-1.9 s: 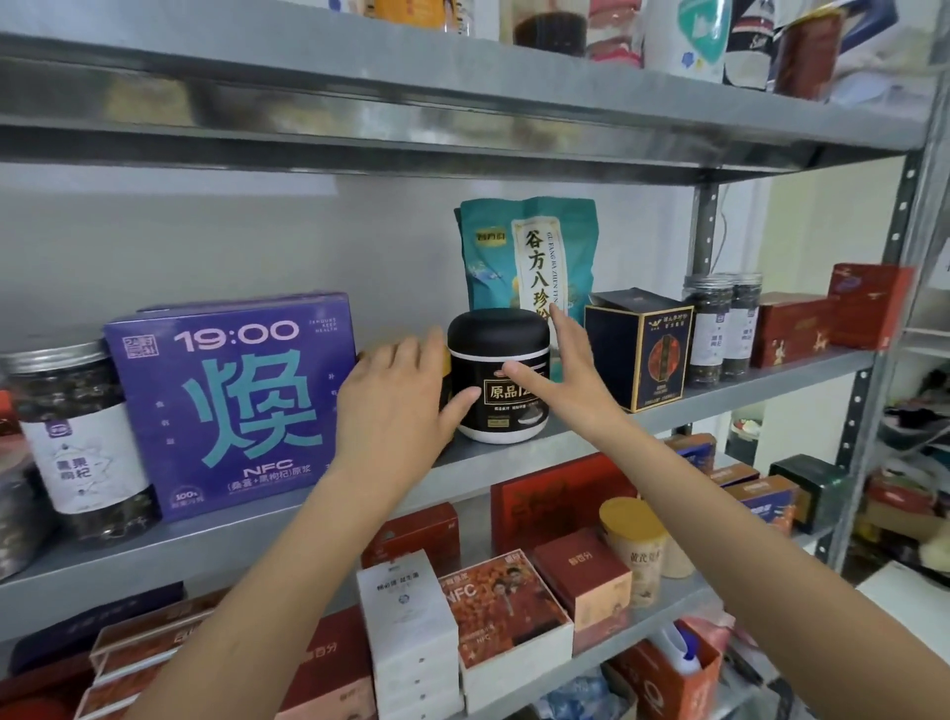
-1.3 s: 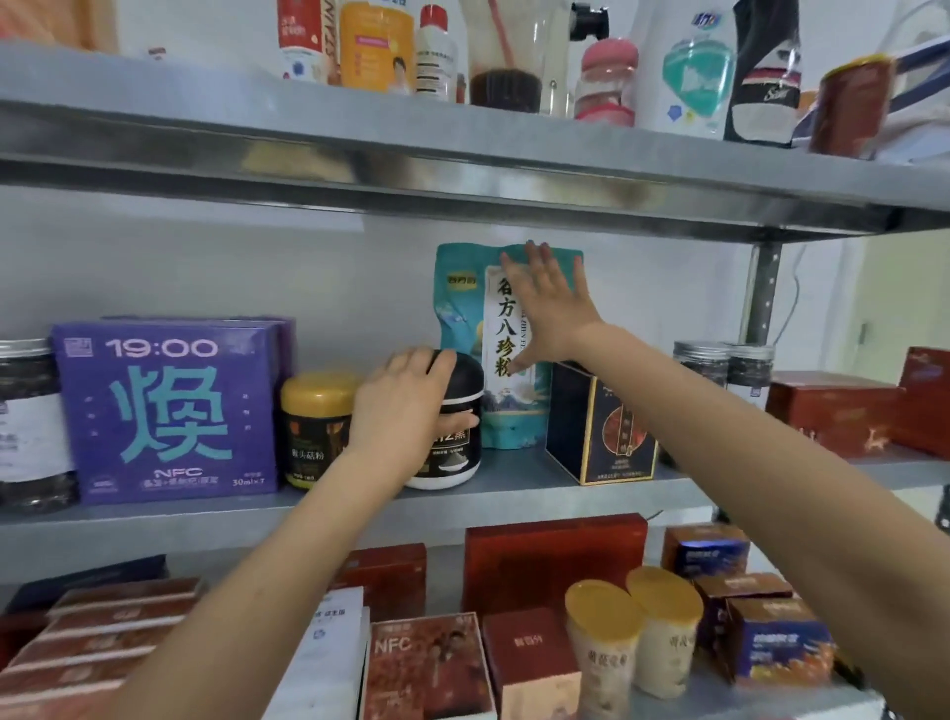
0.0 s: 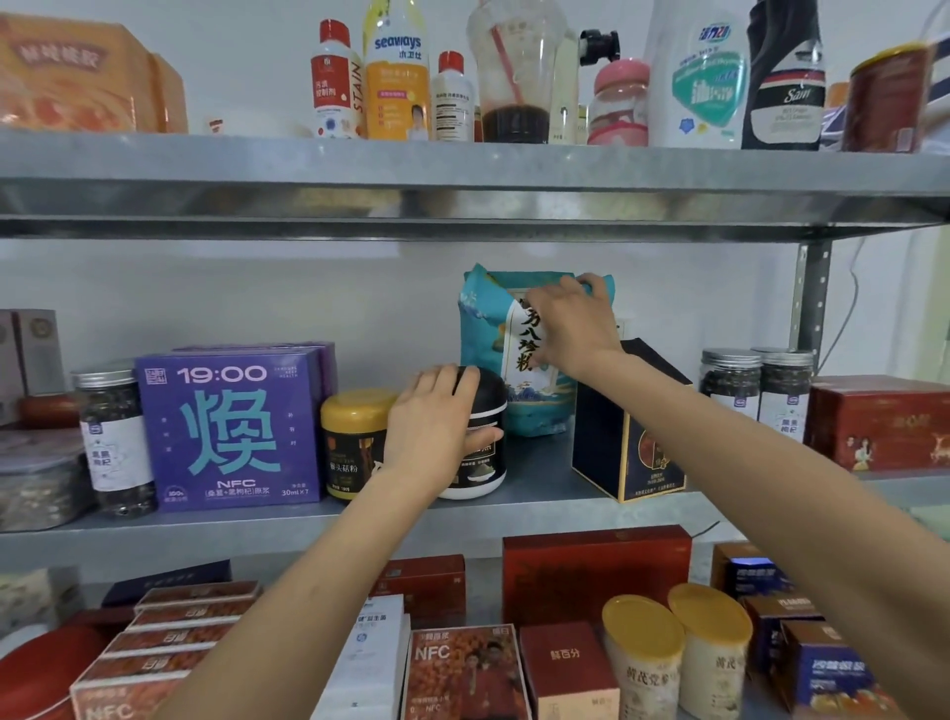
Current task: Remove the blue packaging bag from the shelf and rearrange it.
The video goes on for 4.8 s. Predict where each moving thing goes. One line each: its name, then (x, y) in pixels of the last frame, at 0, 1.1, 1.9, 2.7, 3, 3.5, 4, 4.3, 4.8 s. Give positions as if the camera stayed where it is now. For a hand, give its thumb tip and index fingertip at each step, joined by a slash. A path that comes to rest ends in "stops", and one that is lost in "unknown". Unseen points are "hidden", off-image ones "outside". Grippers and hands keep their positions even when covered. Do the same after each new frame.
teal powder pouch: (527, 353) (522, 268) (598, 400) (582, 581) (623, 656) outside outside outside outside
left hand: (500, 418)/(471, 358) (464, 358)/(384, 266) (564, 535)/(545, 476) (567, 706)/(554, 624) outside/(572, 691) outside outside outside outside
right hand: (529, 356)/(532, 305) (545, 277)/(594, 241) (645, 521)/(698, 398) outside/(613, 697) outside/(625, 702) outside outside/(681, 719) outside outside

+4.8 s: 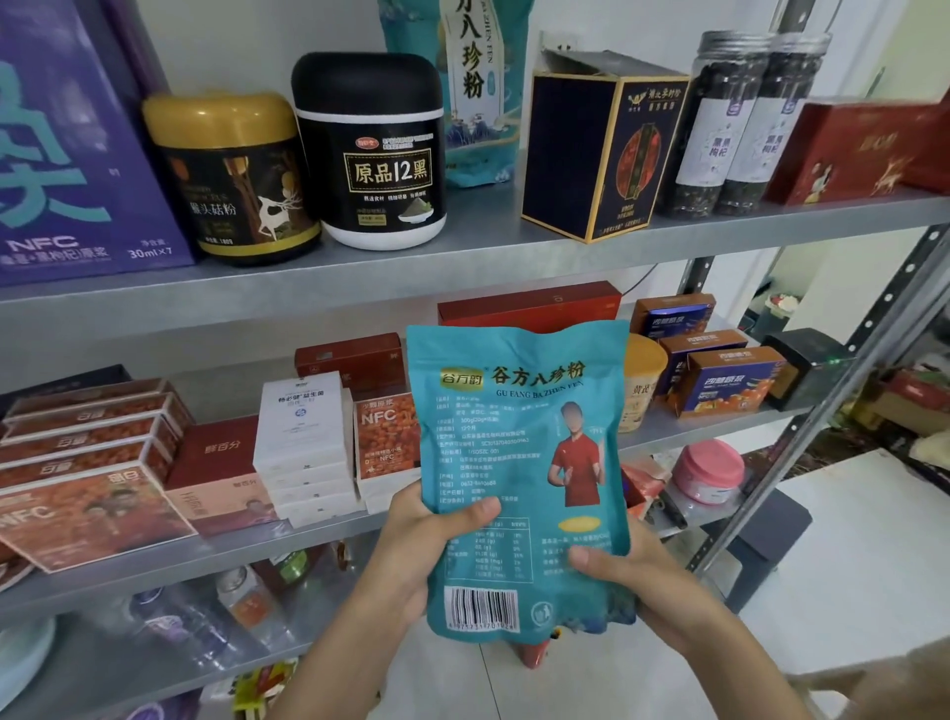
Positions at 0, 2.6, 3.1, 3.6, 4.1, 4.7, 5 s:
teal powder pouch: (521, 478) hidden outside outside stops
teal powder pouch: (465, 71) (465, 71) (465, 71) (465, 71) (465, 71) (481, 78) (502, 49)
left hand: (506, 516)/(495, 485) (350, 163)/(320, 38) (347, 156)/(316, 36) (352, 137)/(314, 24) (418, 164)/(378, 27) stops
right hand: (565, 566)/(545, 518) outside (344, 30)/outside outside (480, 88)/outside (494, 90)/(480, 34) (537, 54)/(525, 3)

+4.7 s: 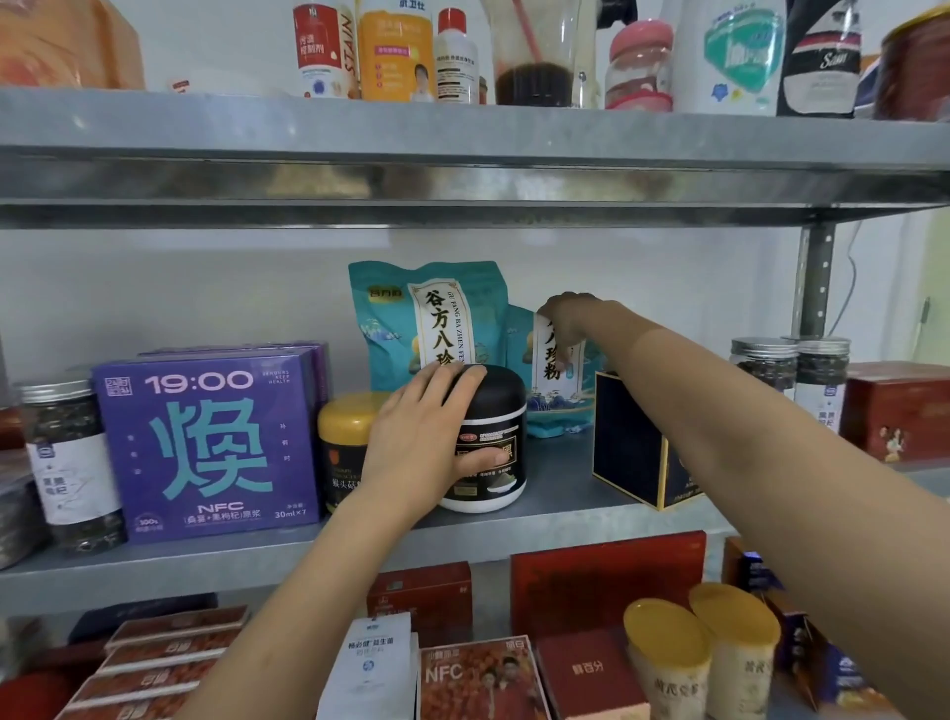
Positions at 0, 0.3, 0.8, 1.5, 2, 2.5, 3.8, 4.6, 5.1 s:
teal powder pouch: (552, 368) (569, 352) (614, 303) (842, 419) (783, 310) (678, 510) (645, 687) outside outside
left hand: (508, 444)/(482, 356) (508, 444)/(482, 358) (509, 443)/(480, 360) (624, 425)/(598, 315) (636, 421)/(597, 369) (661, 642)/(644, 547) outside outside/(684, 686) (665, 712)/outside
right hand: (562, 371)/(550, 332) (596, 347)/(583, 315) (633, 298)/(627, 273) (769, 373)/(810, 359) (741, 359)/(911, 256) (687, 626)/(644, 568) outside outside outside

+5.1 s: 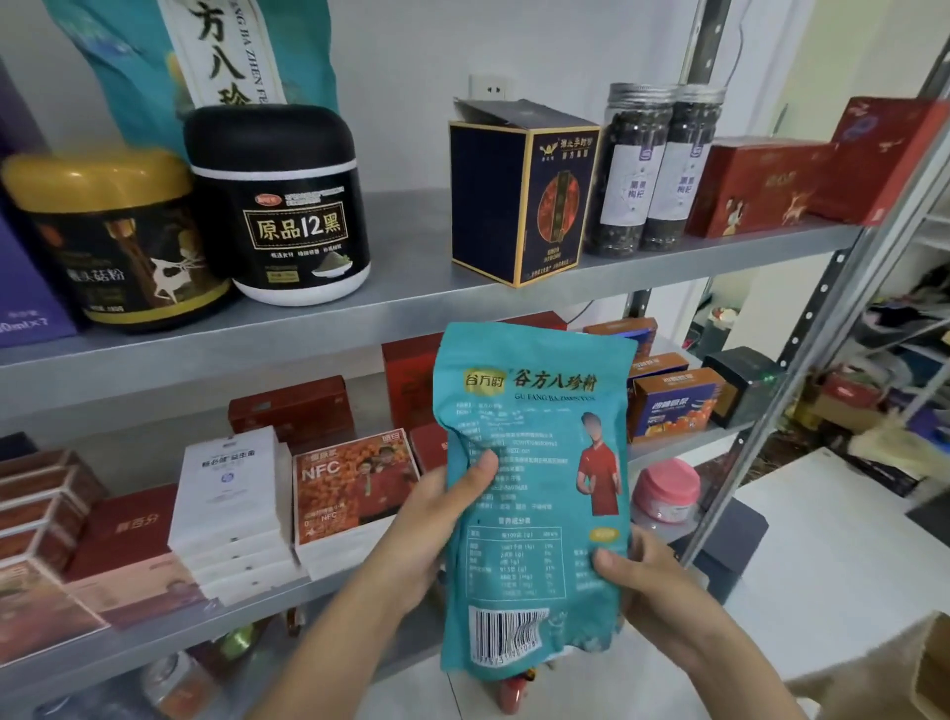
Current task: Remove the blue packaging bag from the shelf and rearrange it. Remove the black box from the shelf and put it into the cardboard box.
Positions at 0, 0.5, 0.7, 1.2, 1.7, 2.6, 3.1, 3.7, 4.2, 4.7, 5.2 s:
teal powder pouch: (534, 493) (542, 472) (551, 476) (594, 483) (708, 469) (623, 422) outside (436, 46) (419, 120) (417, 94) (417, 94)
black box with gold trim: (521, 193) (521, 193) (521, 193) (521, 193) (521, 193) (521, 193) (521, 193) (521, 193) (521, 193) (521, 193) (528, 219)
left hand: (505, 456)/(516, 463) (521, 571)/(498, 506) (530, 578)/(508, 513) (497, 502)/(533, 519) (799, 706)/(665, 441) (595, 464)/(657, 363) (341, 163)/(302, 89) (319, 172)/(295, 116) (316, 147)/(291, 120) (319, 159)/(290, 123) (332, 146)/(296, 82)
right hand: (590, 585)/(551, 538) (571, 563)/(549, 515) (589, 583)/(554, 525) (637, 617)/(604, 541) (596, 610)/(630, 548) (658, 490)/(625, 376) outside (489, 44)/(487, 20) (469, 109)/(455, 11) (505, 143)/(567, 79) (524, 231)/(579, 159)

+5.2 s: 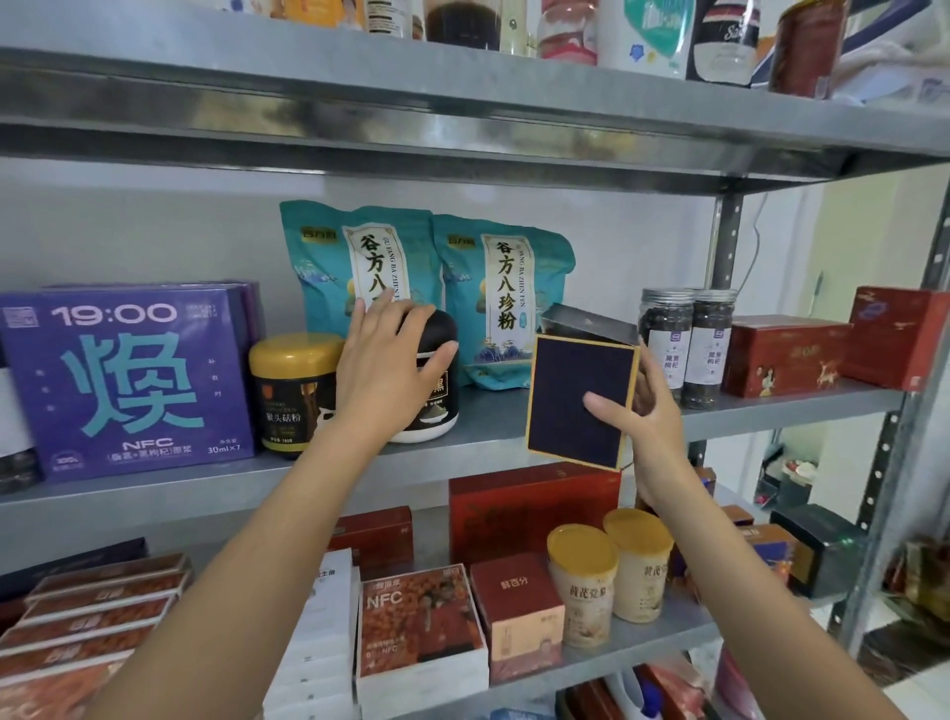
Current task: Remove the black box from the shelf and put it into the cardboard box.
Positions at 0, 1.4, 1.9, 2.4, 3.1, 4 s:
black box with gold trim: (583, 390) (683, 709) (687, 706) (677, 670) (697, 657) (706, 645)
left hand: (446, 338)/(427, 299) (662, 602)/(678, 550) (655, 605)/(676, 577) (643, 603)/(657, 570) (660, 589)/(665, 566) (698, 626)/(662, 545)

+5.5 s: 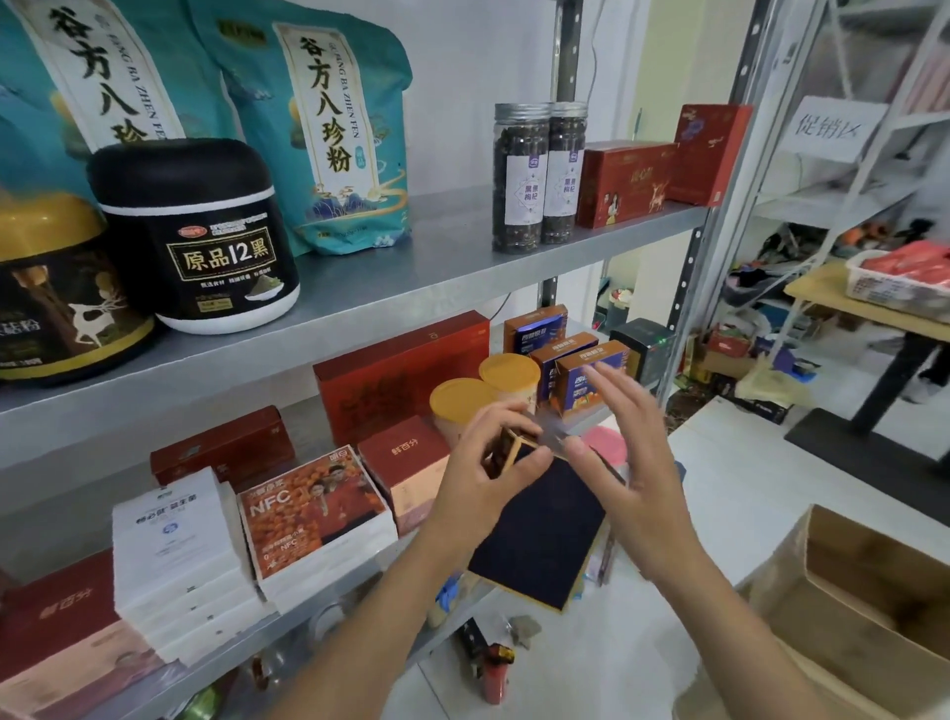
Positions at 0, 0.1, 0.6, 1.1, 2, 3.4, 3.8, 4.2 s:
black box with gold trim: (540, 520) (557, 530) (683, 570) (874, 591) outside (890, 596) (892, 603) (898, 592)
left hand: (551, 447)/(545, 432) (558, 456)/(553, 444) (653, 448)/(670, 467) (823, 464)/(854, 495) outside (842, 534)/(825, 502) (842, 534)/(826, 502) (838, 548)/(823, 512)
right hand: (563, 431)/(579, 367) (615, 419)/(594, 379) (747, 587)/(681, 548) (923, 588)/(912, 498) outside (870, 593)/(935, 592) (887, 633)/(906, 579) (892, 614)/(913, 570)

